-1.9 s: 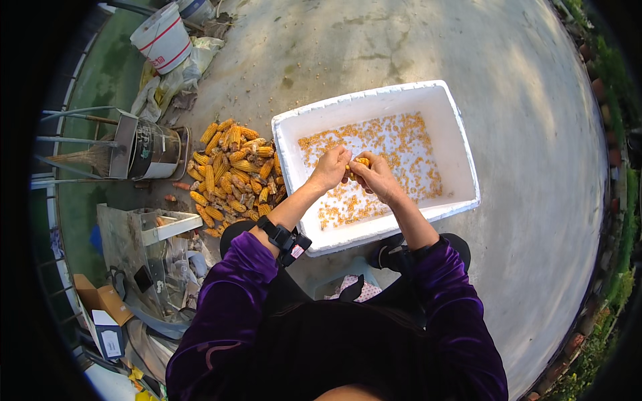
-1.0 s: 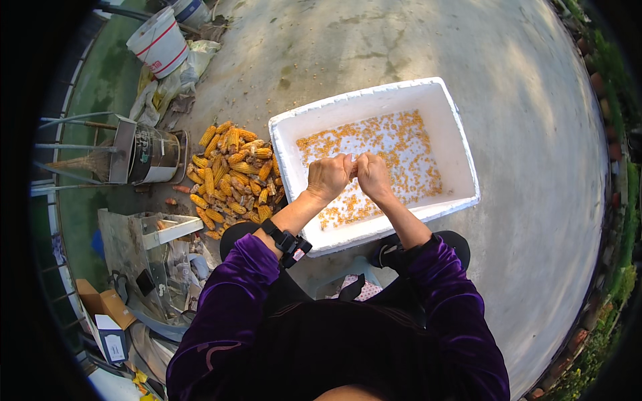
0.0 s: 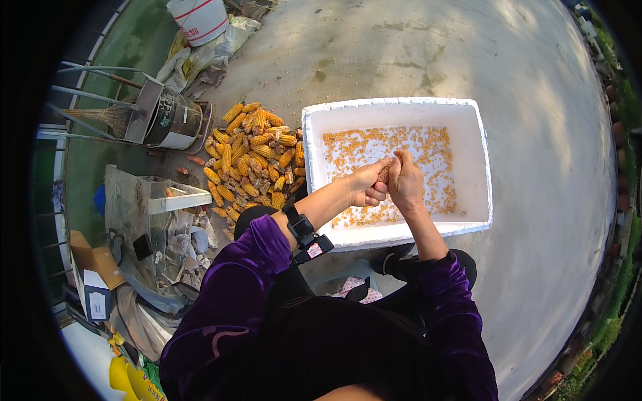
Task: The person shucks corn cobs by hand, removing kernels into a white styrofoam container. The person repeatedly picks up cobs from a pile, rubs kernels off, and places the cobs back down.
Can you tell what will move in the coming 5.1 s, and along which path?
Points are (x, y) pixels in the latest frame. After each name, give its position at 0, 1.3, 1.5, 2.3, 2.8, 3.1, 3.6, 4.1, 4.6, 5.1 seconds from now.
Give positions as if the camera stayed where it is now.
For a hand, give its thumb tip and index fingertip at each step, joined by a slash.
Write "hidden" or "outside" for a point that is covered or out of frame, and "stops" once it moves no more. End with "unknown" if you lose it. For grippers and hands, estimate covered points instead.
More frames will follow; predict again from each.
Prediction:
small, mostly shelled corn cob: (384, 175) (205, 112) (205, 112) (205, 112) (205, 112) (205, 112) hidden hidden hidden hidden
plump yellow corn cob: hidden hidden (289, 157) (291, 171) (287, 158) (315, 136) (387, 151) (380, 161) stops
left hand: (387, 155)/(384, 178) (242, 131)/(249, 136) (293, 168)/(288, 159) (296, 186)/(295, 177) (286, 162)/(284, 154) (300, 126)/(322, 128) (389, 168)/(389, 147) (390, 177)/(385, 156) (387, 181)/(392, 168) (378, 175)/(376, 165)
right hand: (394, 159)/(398, 153) (378, 169)/(384, 176) (370, 191)/(376, 192) (375, 196)/(380, 196) (374, 196)/(378, 193) (360, 178)/(364, 154) (412, 151)/(402, 151) (387, 170)/(389, 149) (395, 164)/(388, 157) (398, 162)/(385, 163)

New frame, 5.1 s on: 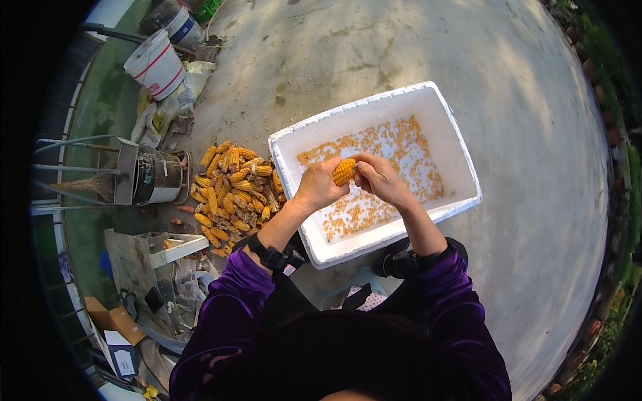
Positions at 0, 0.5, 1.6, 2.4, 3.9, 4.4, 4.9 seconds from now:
plump yellow corn cob: (344, 171) (346, 172) (346, 171) (343, 174) (338, 190) (344, 196) (346, 191)
left hand: (346, 183)/(342, 173) (345, 185)/(339, 170) (353, 188)/(357, 179) (349, 191)/(351, 180) (344, 157)/(353, 174) (344, 156)/(360, 172) (345, 157)/(359, 170)
right hand: (361, 165)/(350, 169) (358, 168)/(353, 171) (360, 167)/(351, 171) (354, 173)/(349, 173) (347, 167)/(336, 157) (353, 164)/(344, 166) (352, 164)/(344, 161)

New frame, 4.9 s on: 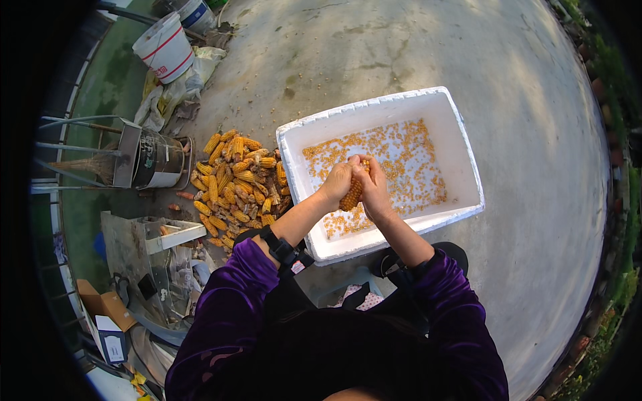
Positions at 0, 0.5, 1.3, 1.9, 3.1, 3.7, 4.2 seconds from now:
plump yellow corn cob: (353, 189) (359, 180) (358, 178) (356, 173) (355, 181) (351, 178) (363, 177)
left hand: (356, 155)/(368, 170) (365, 193)/(372, 178) (367, 195)/(368, 178) (367, 190)/(369, 176) (365, 199)/(363, 192) (360, 195)/(357, 179) (371, 194)/(369, 182)
right hand: (362, 163)/(354, 160) (371, 157)/(357, 159) (367, 161)/(357, 164) (365, 160)/(354, 161) (358, 162)/(357, 165) (361, 161)/(359, 159) (371, 163)/(370, 158)

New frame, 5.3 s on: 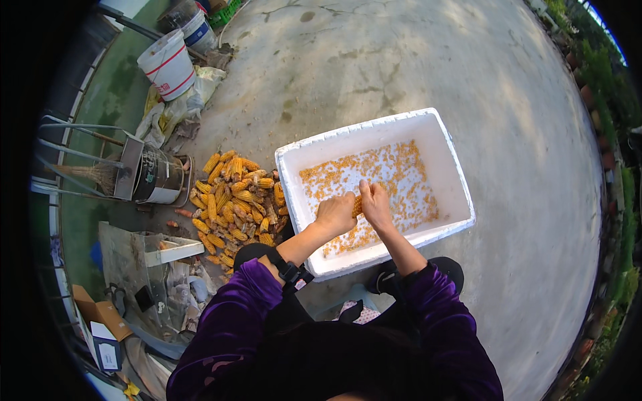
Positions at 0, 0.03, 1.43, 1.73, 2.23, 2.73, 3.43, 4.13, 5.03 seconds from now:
plump yellow corn cob: (357, 205) (358, 206) (357, 199) (352, 193) (354, 197) (354, 199) (353, 201) (353, 202) (352, 194)
left hand: (355, 218)/(349, 207) (355, 218)/(349, 207) (364, 217)/(363, 214) (360, 208)/(358, 206) (363, 214)/(361, 208) (366, 214)/(362, 203) (363, 216)/(358, 201) stops
right hand: (366, 185)/(366, 195) (366, 185)/(366, 196) (359, 185)/(359, 184) (361, 181)/(358, 177) (352, 185)/(357, 184) (355, 182)/(362, 182) (357, 184)/(363, 182) (359, 186)/(363, 184) (355, 182)/(357, 179)

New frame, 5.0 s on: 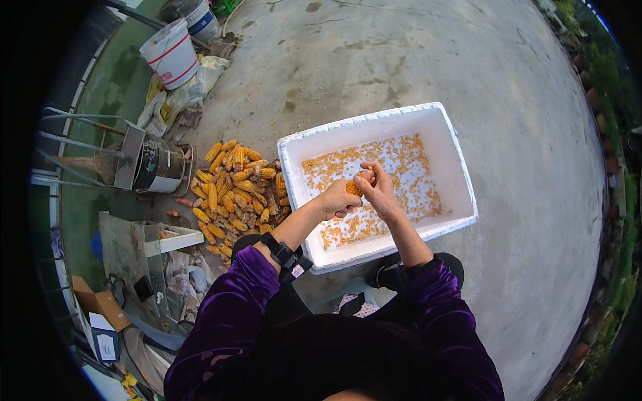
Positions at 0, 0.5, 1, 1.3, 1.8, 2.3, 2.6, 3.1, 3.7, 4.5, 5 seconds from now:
left hand: (360, 205)/(359, 198) (365, 179)/(363, 191) (349, 170)/(360, 186) (360, 172)/(365, 188) (359, 177)/(362, 196) (351, 176)/(362, 183) (354, 174)/(363, 186) (359, 178)/(363, 194) (361, 177)/(367, 186) (363, 179)/(367, 194) (353, 177)/(365, 182)

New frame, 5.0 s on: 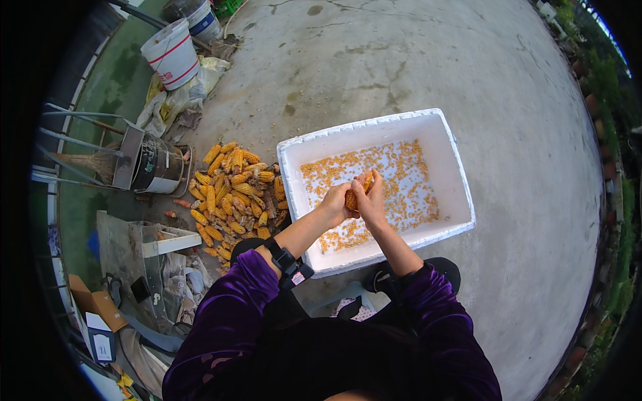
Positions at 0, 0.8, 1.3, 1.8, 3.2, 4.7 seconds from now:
left hand: (352, 182)/(364, 188) (351, 171)/(356, 174) (353, 174)/(355, 177) (354, 174)/(354, 176) (348, 168)/(354, 169) (358, 176)/(361, 170)
right hand: (354, 181)/(370, 170) (364, 182)/(352, 183) (360, 179)/(352, 189) stops

